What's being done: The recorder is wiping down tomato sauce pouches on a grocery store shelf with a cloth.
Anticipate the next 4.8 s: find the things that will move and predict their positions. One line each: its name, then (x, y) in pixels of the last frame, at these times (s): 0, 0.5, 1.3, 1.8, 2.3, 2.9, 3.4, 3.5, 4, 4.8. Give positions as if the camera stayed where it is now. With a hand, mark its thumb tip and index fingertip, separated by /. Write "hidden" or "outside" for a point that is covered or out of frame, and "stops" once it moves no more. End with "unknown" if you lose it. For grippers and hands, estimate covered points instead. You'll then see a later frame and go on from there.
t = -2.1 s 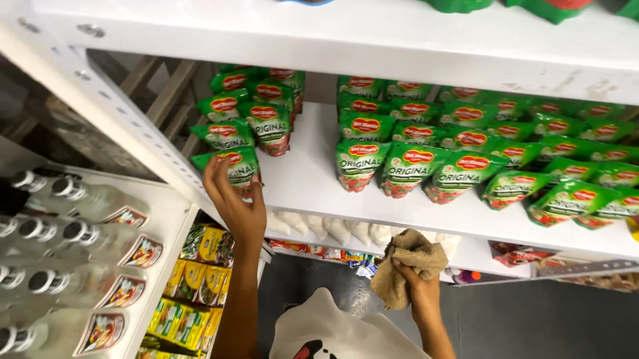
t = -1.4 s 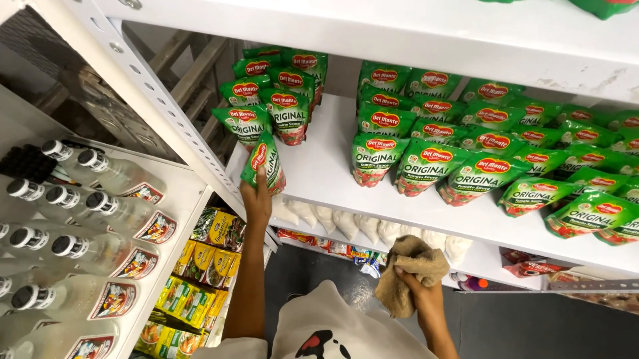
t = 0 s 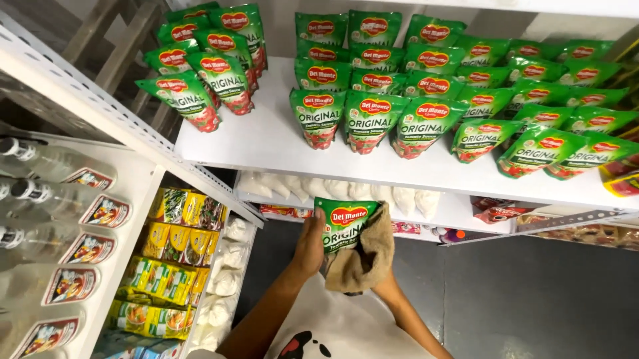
brown cloth: (363, 257) (368, 209) (370, 189) (384, 204) (369, 212) (339, 206) (278, 210) (249, 204) (207, 190) (225, 182)
green tomato sauce pouch: (342, 227) (299, 173) (309, 124) (259, 109) stops
green tomato sauce pouch: (225, 82) (225, 82) (225, 82) (225, 82) (235, 101) (197, 142) (184, 136) (183, 135) (171, 129) (156, 115)
green tomato sauce pouch: (225, 46) (225, 46) (225, 46) (225, 46) (250, 91) (207, 125) (187, 112) (184, 111) (165, 112) (97, 87)
left hand: (316, 215)/(337, 216) (336, 198)/(330, 187) (336, 171)/(317, 143) (224, 93)/(211, 38) (245, 83)/(253, 87) (203, 115)/(214, 124) (194, 113)/(198, 108) (199, 115)/(202, 111) (197, 120)/(201, 107) (208, 129)/(200, 82)
right hand: (336, 250)/(352, 215) (354, 209)/(371, 182) (362, 193)/(380, 177) (351, 208)/(365, 190) (344, 213)/(356, 194) (334, 210)/(342, 190) (278, 216)/(273, 200) (254, 212)/(246, 188) (233, 190)/(200, 169) (223, 186)/(226, 168)

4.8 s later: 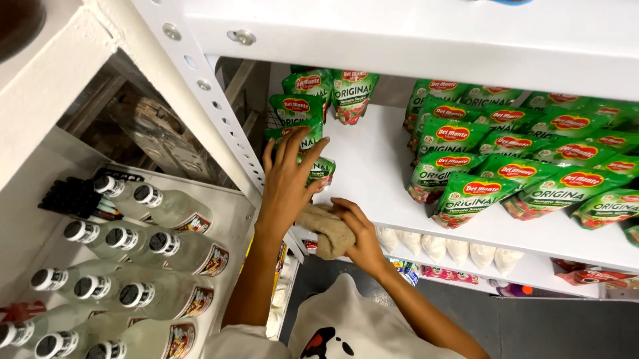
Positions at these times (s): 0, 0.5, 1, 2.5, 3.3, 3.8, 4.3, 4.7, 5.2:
brown cloth: (327, 229) (340, 219) (392, 118) (450, 186) (355, 215) (361, 228) (370, 242) (441, 246) (602, 324)
green tomato sauce pouch: (352, 94) (352, 94) (356, 103) (364, 211) (357, 211) (361, 214) (339, 225) (375, 225) (381, 120)
green tomato sauce pouch: (313, 177) (293, 190) (298, 195) stops
left hand: (320, 179)/(326, 139) (320, 198)/(312, 193) (377, 232)/(379, 220) (332, 211)/(372, 203) (339, 216)/(359, 204) (332, 234)/(352, 229) (335, 259)/(312, 226) (361, 240)/(354, 227) (371, 129)/(363, 124)
right hand: (325, 233)/(328, 215) (338, 218)/(339, 203) (394, 126)/(400, 88) (418, 219)/(463, 159) (346, 254)/(343, 208) (346, 261)/(343, 217) (354, 262)/(369, 225) (425, 250)/(447, 231) (615, 351)/(613, 297)

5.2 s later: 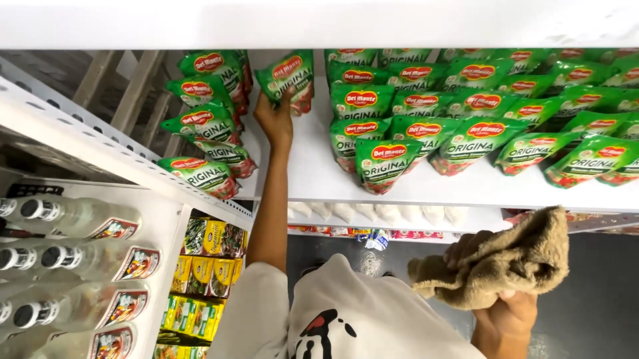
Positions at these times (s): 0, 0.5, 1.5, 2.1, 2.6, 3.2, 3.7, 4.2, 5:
brown cloth: (494, 264) (496, 264) (402, 168) (369, 200) (456, 207) (479, 224) (444, 217) (290, 189) (276, 223)
green tomato sauce pouch: (385, 165) (385, 165) (364, 170) (315, 210) (280, 107) (302, 98) (269, 96) stops
green tomato sauce pouch: (288, 80) (298, 85) (269, 62) stops
green tomato sauce pouch: (202, 176) (202, 176) (202, 176) (202, 176) (202, 176) (202, 176) (202, 176) (202, 176) (234, 243)
left hand: (292, 91)/(284, 87) (298, 100)/(289, 75) (308, 162)/(294, 144) (361, 224)/(330, 182) (303, 121)/(275, 96) (318, 126)/(292, 90) (313, 137)/(274, 112) (281, 224)/(284, 214) (241, 251)/(227, 216)
right hand: (501, 287)/(506, 238) (506, 281)/(525, 241) (397, 191)/(409, 156) (370, 209)/(378, 195) (448, 209)/(468, 190) (475, 220)/(493, 207) (437, 219)/(452, 196) (285, 206)/(290, 169) (285, 232)/(272, 206)

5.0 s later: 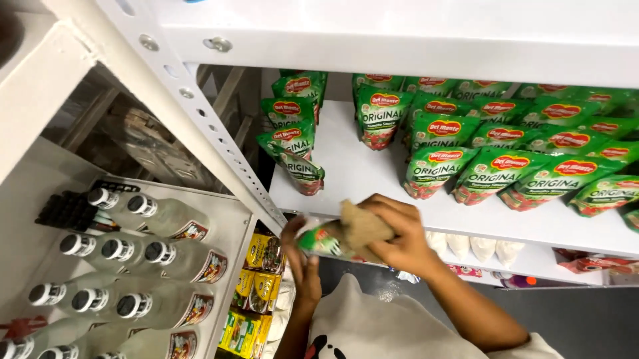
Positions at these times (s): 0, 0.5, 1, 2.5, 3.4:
brown cloth: (363, 227) (335, 227) (339, 249) (482, 239) (413, 235)
green tomato sauce pouch: (329, 242) (338, 187) (328, 194) (365, 140) (366, 138)
left hand: (318, 255)/(303, 221) (334, 230)/(353, 208) (301, 223)/(325, 200) (364, 158)/(357, 140) (301, 182)/(261, 170)
right hand: (372, 237)/(361, 211) (342, 260)/(334, 219) (352, 258)/(337, 240) (492, 233)/(497, 219) (434, 228)/(422, 214)

